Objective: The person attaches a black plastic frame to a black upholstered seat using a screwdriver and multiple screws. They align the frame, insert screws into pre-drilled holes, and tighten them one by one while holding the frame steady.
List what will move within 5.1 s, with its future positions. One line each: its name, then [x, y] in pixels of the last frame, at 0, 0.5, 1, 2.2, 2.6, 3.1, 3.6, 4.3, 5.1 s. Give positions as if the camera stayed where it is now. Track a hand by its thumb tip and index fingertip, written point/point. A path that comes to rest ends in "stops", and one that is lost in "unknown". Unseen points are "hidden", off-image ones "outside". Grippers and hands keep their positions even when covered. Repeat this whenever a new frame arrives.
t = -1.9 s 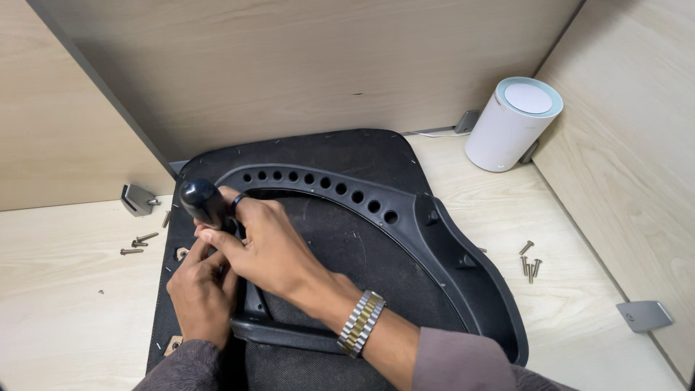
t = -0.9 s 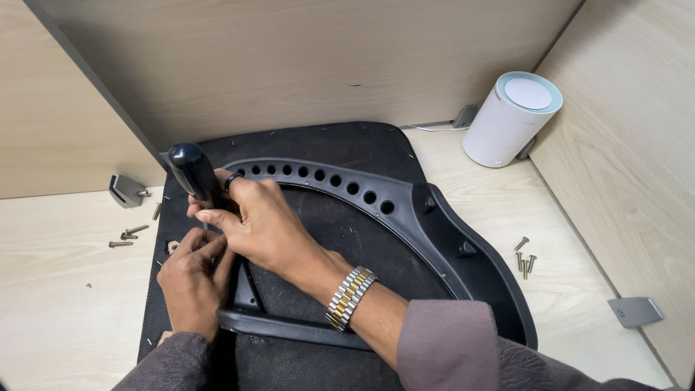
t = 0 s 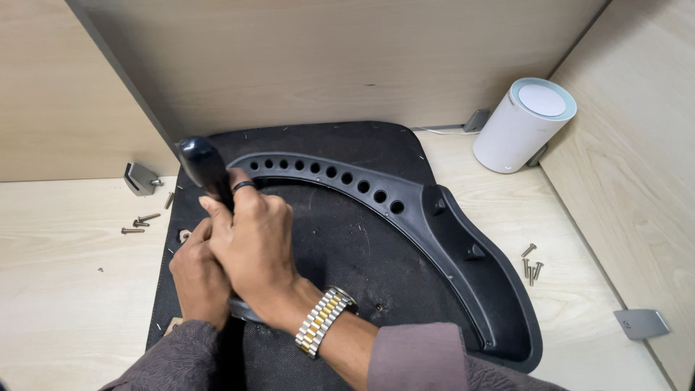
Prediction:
black plastic armrest frame: [406, 216] [405, 222] [406, 227] [410, 226] [415, 228] [449, 258] [441, 248] [385, 225] [371, 219]
black-handled screwdriver: [215, 182] [350, 192] [314, 216] [337, 262] [334, 271] stops
left hand: [235, 240]/[229, 239] [242, 244]/[216, 204] [236, 242]/[207, 215] [258, 258]/[214, 217] [232, 282]/[223, 262] [253, 313]/[249, 298] [283, 316]/[272, 288] [307, 326]/[286, 270] [316, 294]/[275, 264]
right hand: [207, 200]/[219, 199] [327, 194]/[334, 201] [299, 229]/[309, 229] [344, 277]/[340, 255] [348, 315]/[361, 300] [387, 330]/[392, 307] [374, 314]/[380, 279] [324, 349]/[321, 316] [459, 261]/[459, 259]

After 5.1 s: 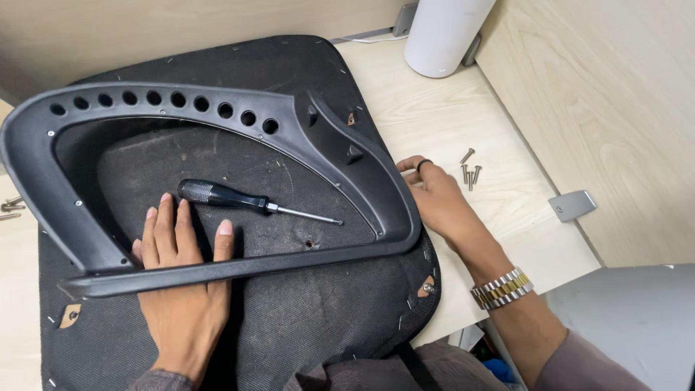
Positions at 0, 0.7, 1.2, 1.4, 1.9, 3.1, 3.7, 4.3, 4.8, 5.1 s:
black plastic armrest frame: [287, 137] [291, 130] [296, 144] [297, 146] [296, 144] [295, 138] [293, 127] [282, 109] [330, 142] [328, 145]
black upholstered seat: [239, 223] [261, 219] [258, 220] [256, 221] [247, 224] [235, 239] stops
left hand: [228, 230]/[179, 204] [219, 220]/[169, 197] [223, 219]/[170, 202] [236, 226]/[184, 201] [258, 242]/[203, 206] [58, 245]/[79, 246] [67, 247]/[88, 233] [123, 284]/[122, 268] [125, 289]/[123, 264] [133, 290]/[127, 267]
right hand: [394, 174]/[398, 173] [381, 167]/[394, 163] [402, 162]/[372, 188] [399, 162]/[369, 186] [382, 168]/[368, 181] [370, 170]/[358, 169] [369, 155]/[359, 154] [348, 121]/[345, 127] [369, 129]/[355, 132] [367, 136]/[357, 138]

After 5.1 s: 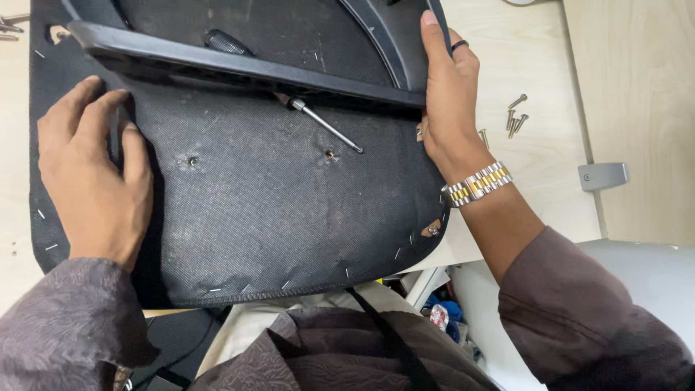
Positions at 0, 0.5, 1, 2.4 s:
black plastic armrest frame: [380, 24] [387, 11] outside outside
left hand: [123, 132]/[118, 103] [39, 119]/[16, 122] [33, 85]/[22, 91] [142, 64]/[135, 54]
right hand: [433, 21]/[415, 27] [444, 71]/[433, 84] [440, 75]/[432, 81] [226, 72]/[237, 79]

